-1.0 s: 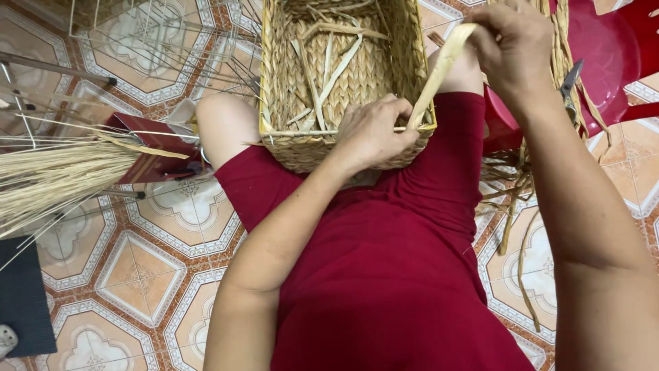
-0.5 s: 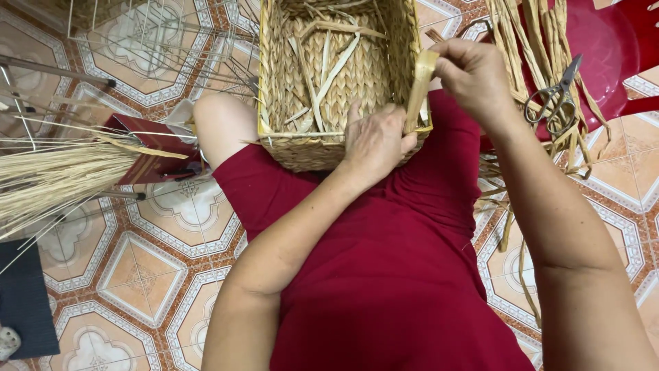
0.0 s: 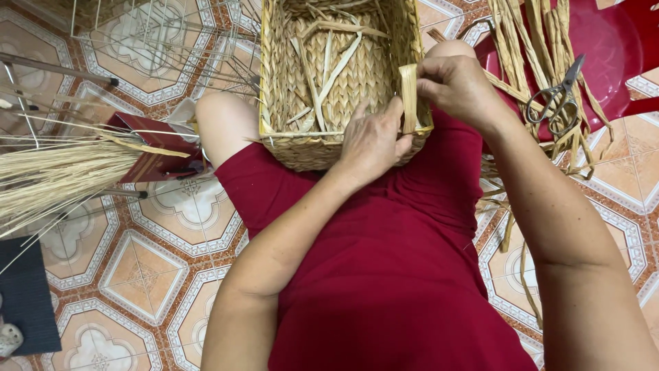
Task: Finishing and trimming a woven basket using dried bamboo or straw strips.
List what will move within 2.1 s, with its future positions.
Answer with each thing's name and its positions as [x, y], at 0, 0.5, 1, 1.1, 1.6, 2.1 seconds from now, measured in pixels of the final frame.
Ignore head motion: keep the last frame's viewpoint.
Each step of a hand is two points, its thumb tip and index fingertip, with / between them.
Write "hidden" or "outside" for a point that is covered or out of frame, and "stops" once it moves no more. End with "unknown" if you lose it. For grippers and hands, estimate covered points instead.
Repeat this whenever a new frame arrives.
flat pale dried straw strip: [409, 82] [413, 82] [414, 81] [415, 81] [414, 120] [429, 169]
left hand: [407, 134]/[399, 113] [414, 140]/[409, 123] [410, 128]/[403, 128] [411, 124]/[399, 129] [410, 121]/[397, 127] [410, 115]/[395, 126]
right hand: [414, 85]/[409, 83] [417, 85]/[411, 89] [440, 98]/[441, 83] [432, 129]/[436, 116] [444, 165]/[446, 163] [433, 165]/[429, 145]

